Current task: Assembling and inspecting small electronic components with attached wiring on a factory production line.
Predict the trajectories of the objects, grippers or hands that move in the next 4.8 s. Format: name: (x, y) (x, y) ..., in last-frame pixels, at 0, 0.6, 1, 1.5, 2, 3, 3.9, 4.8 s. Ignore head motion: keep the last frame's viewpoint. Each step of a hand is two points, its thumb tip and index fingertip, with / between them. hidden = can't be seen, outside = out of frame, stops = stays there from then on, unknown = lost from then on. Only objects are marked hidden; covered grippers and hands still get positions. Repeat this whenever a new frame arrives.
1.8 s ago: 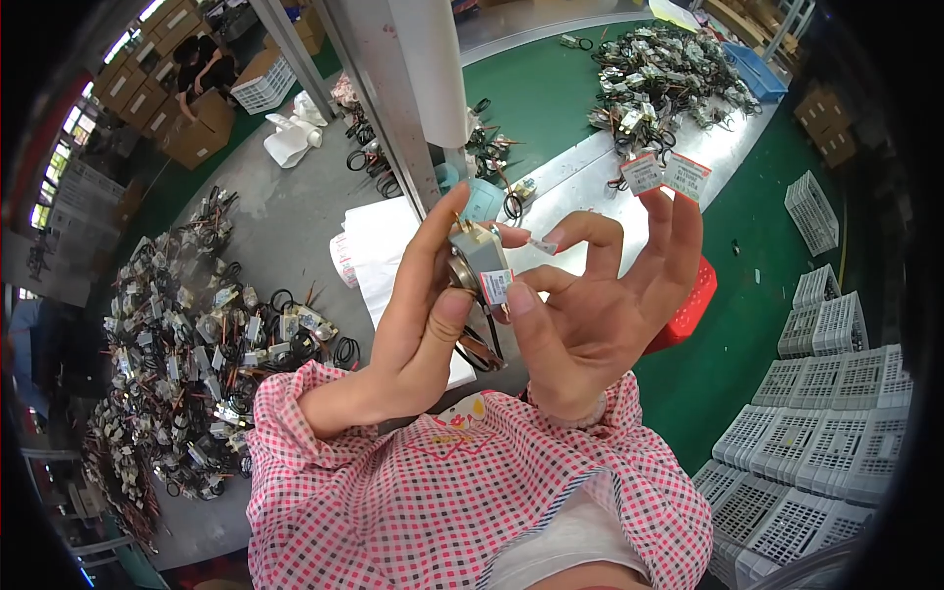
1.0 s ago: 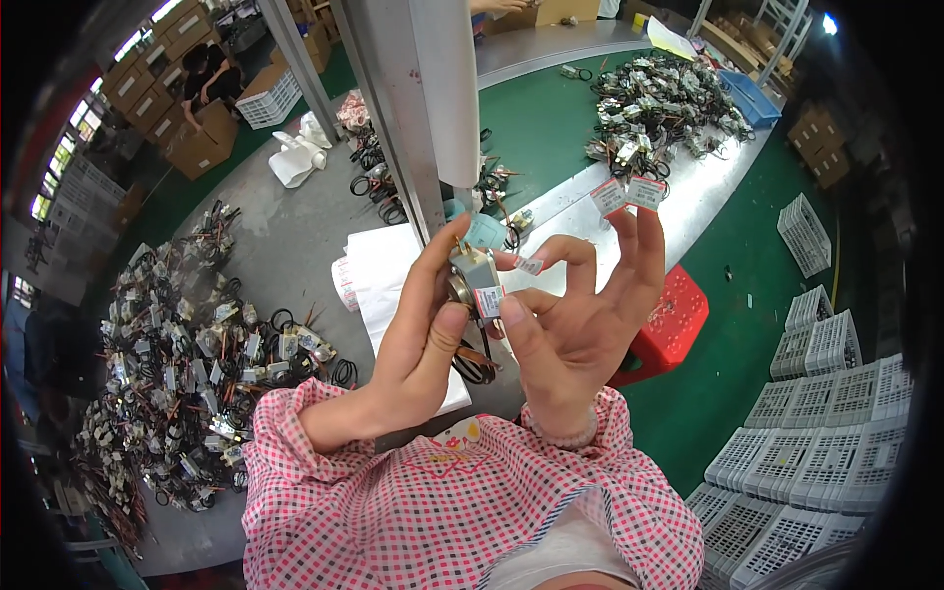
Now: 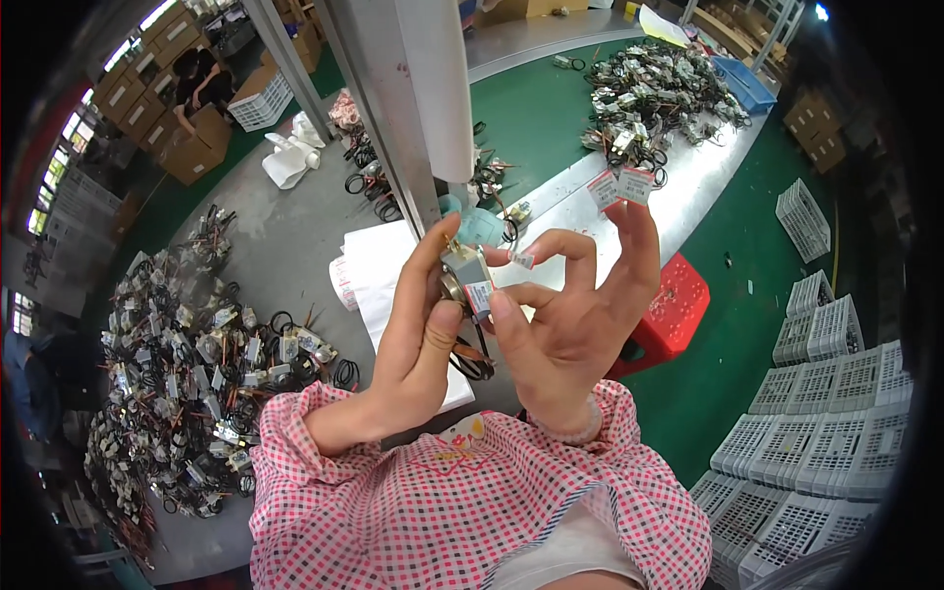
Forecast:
gray thermostat with coiled black tube: (466, 274) (465, 263) (455, 291) (449, 293) (457, 334) (471, 147) hidden hidden
small red-edged white label: (478, 296) (477, 283) (479, 306) (465, 305) (463, 348) hidden hidden hidden
small red-edged white label: (522, 260) (520, 251) (518, 233) (514, 212) (512, 194) hidden hidden hidden
small red-edged white label: (605, 189) (611, 195) (596, 196) (580, 197) (566, 197) (576, 233) hidden hidden
small red-edged white label: (636, 186) (628, 205) (619, 208) (609, 210) (601, 213) (595, 235) stops
left hand: (453, 295)/(449, 215) (453, 293)/(443, 212) (449, 317)/(437, 251) (441, 329)/(426, 244) (441, 349)/(453, 284) (448, 178)/(471, 161) (316, 339)/(306, 326) (274, 355)/(259, 338)
right hand: (493, 296)/(630, 201) (493, 289)/(629, 222) (496, 312)/(598, 282) (461, 315)/(589, 268) (465, 302)/(597, 223) (559, 246)/(604, 232) (564, 247)/(603, 223) (563, 244)/(604, 220)

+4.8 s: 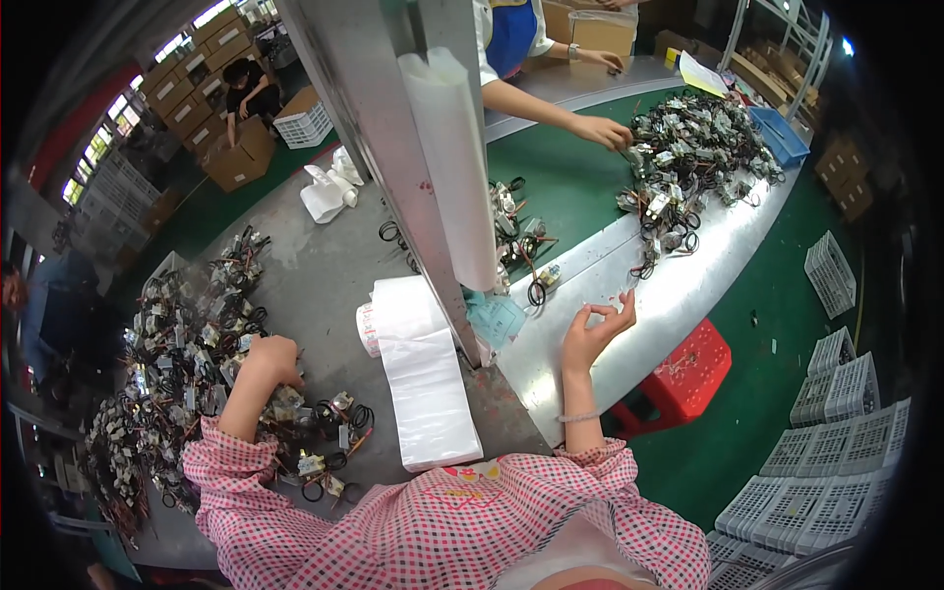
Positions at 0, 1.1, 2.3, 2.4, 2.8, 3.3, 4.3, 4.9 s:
gray thermostat with coiled black tube: hidden (451, 395) (527, 357) (525, 354) (525, 342) (528, 333) (534, 330) (536, 329)
small red-edged white label: hidden (549, 421) (533, 379) (533, 373) (540, 363) (542, 357) stops
small red-edged white label: hidden (616, 313) (610, 290) (605, 288) (612, 279) (614, 274) stops
small red-edged white label: (619, 298) (673, 294) (664, 269) (649, 266) (655, 256) (660, 255) stops
left hand: (295, 384)/(282, 365) (459, 443)/(445, 306) (506, 370)/(535, 306) (504, 364)/(530, 304) (495, 346)/(522, 287) (509, 339)/(528, 276) (518, 343)/(533, 281) (511, 344)/(532, 279)
right hand: (590, 310)/(632, 290) (554, 421)/(672, 302) (553, 386)/(659, 280) (550, 378)/(652, 279) (552, 363)/(654, 271) (554, 359)/(658, 265) (551, 356)/(664, 267) (551, 355)/(666, 269)

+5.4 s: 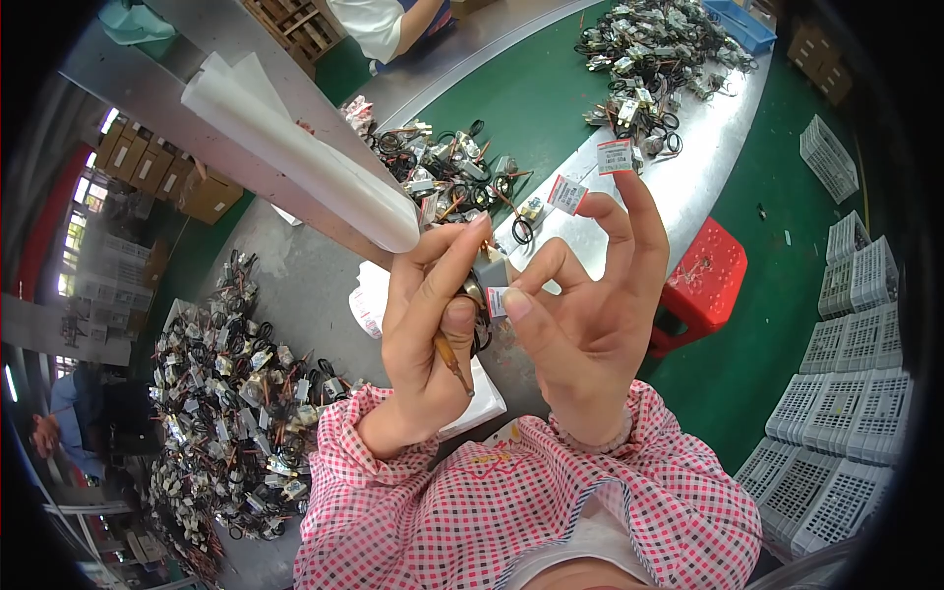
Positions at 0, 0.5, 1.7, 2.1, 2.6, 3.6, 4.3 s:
gray thermostat with coiled black tube: (491, 276) (494, 271) (445, 416) (428, 119) hidden hidden hidden
small red-edged white label: (566, 193) (568, 189) (659, 204) (822, 235) (814, 278) (738, 449) (641, 334)
small red-edged white label: (615, 155) (616, 152) (721, 223) (841, 172) (840, 272) (758, 386) (742, 217)
left hand: (459, 298)/(472, 224) (472, 291)/(479, 220) (413, 406)/(432, 351) (407, 134)/(410, 118) (363, 233)/(366, 200) (384, 410)/(369, 413) (344, 440)/(327, 413)
right hand: (515, 303)/(622, 176) (517, 293)/(619, 169) (546, 324)/(685, 218) (831, 384)/(817, 179) (754, 512)/(808, 251) (670, 573)/(746, 304) (707, 449)/(721, 214)

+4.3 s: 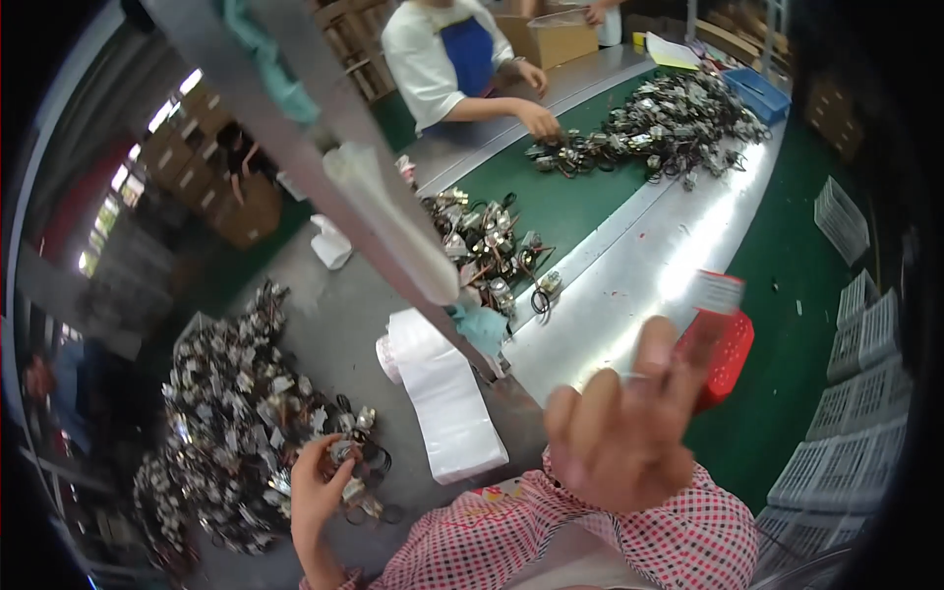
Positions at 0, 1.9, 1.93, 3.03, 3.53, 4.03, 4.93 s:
gray thermostat with coiled black tube: (342, 451) (501, 347) (500, 346) (487, 355) (501, 354) (469, 361) (460, 197)
small red-edged white label: (637, 378) (514, 369) (513, 369) (498, 377) (509, 381) (476, 372) hidden
small red-edged white label: (718, 292) (574, 259) (574, 259) (556, 275) (583, 293) (613, 426) (629, 283)
left hand: (353, 465)/(340, 437) (489, 364)/(473, 292) (489, 363)/(473, 292) (474, 372)/(465, 302) (491, 390)/(471, 314) (437, 378)/(427, 292) (459, 207)/(463, 191)
right hand: (685, 466)/(706, 291) (526, 368)/(595, 257) (525, 369)/(594, 257) (510, 375)/(576, 278) (523, 403)/(607, 318) (513, 455)/(546, 375) (563, 340)/(626, 290)

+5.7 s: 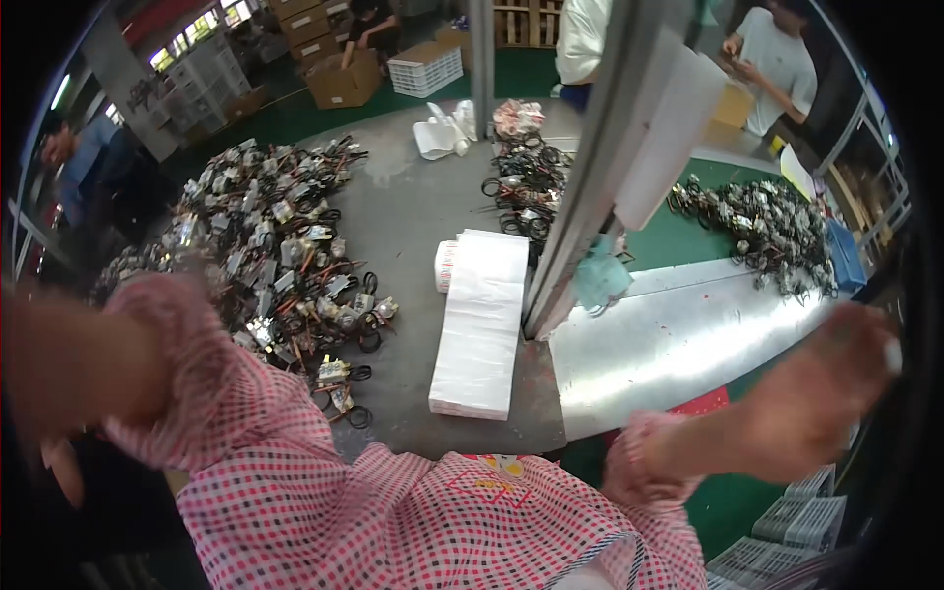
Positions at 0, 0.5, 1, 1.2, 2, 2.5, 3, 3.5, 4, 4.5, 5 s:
gray thermostat with coiled black tube: hidden hidden hidden hidden (187, 181) (551, 311) (554, 310) (546, 302) (540, 303) (537, 299) (522, 295)
small red-edged white label: (892, 355) hidden hidden hidden (697, 397) (612, 357) (580, 337) (569, 320) (564, 321) (563, 317) (551, 311)
left hand: (185, 78)/(194, 49) (98, 185)/(89, 160) (221, 234)/(211, 212) (247, 233)/(240, 207) (188, 178)/(190, 169) (540, 329)/(551, 242) (533, 318)/(553, 241) (527, 311)/(546, 239) (525, 309)/(537, 244) (524, 302)/(536, 238) (512, 294)/(518, 236)

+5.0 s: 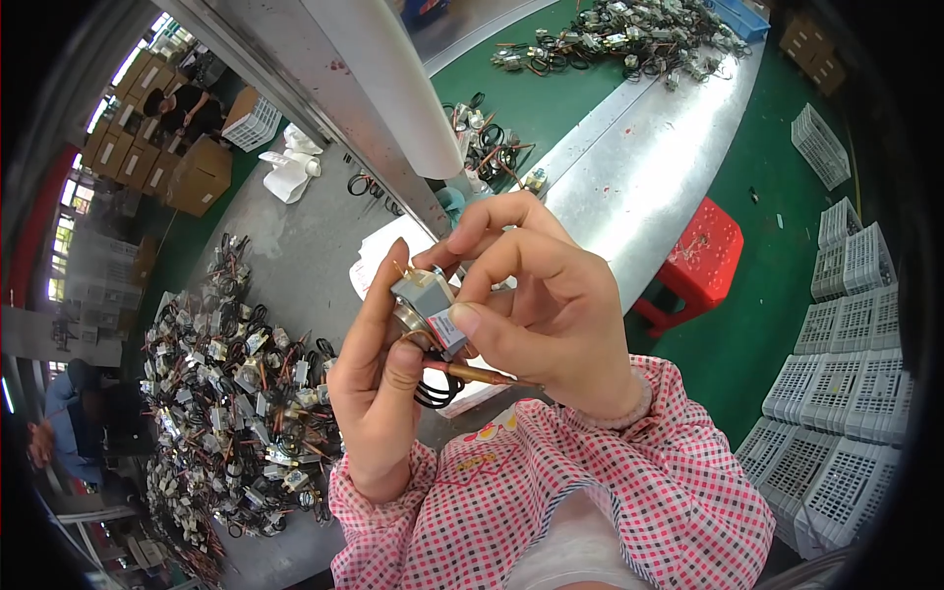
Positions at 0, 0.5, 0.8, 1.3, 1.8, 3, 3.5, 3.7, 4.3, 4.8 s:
gray thermostat with coiled black tube: (428, 305) (431, 309) (426, 299) (475, 315) hidden (466, 125) (473, 127) (474, 134) hidden hidden
small red-edged white label: (447, 327) (451, 331) (443, 315) (488, 333) hidden hidden hidden hidden hidden hidden
label roll with white backing strip: (381, 260) (381, 260) (381, 260) (381, 260) (381, 260) (381, 260) (344, 314) (363, 322) (363, 361) (344, 342)
left hand: (405, 329)/(382, 255) (410, 334)/(383, 258) (415, 336)/(389, 255) (474, 356)/(449, 255) outside (451, 433)/(442, 368) (466, 422)/(470, 375) (473, 409)/(469, 368) (420, 391)/(366, 347) (438, 380)/(387, 334)
right hand: (460, 313)/(467, 304) (460, 319)/(476, 310) (466, 314)/(468, 301) (506, 343)/(499, 233) (535, 120)/(549, 93) (484, 124)/(479, 115) (502, 127)/(487, 117) (548, 132)/(534, 116) (487, 353)/(460, 338) (448, 356)/(441, 350)

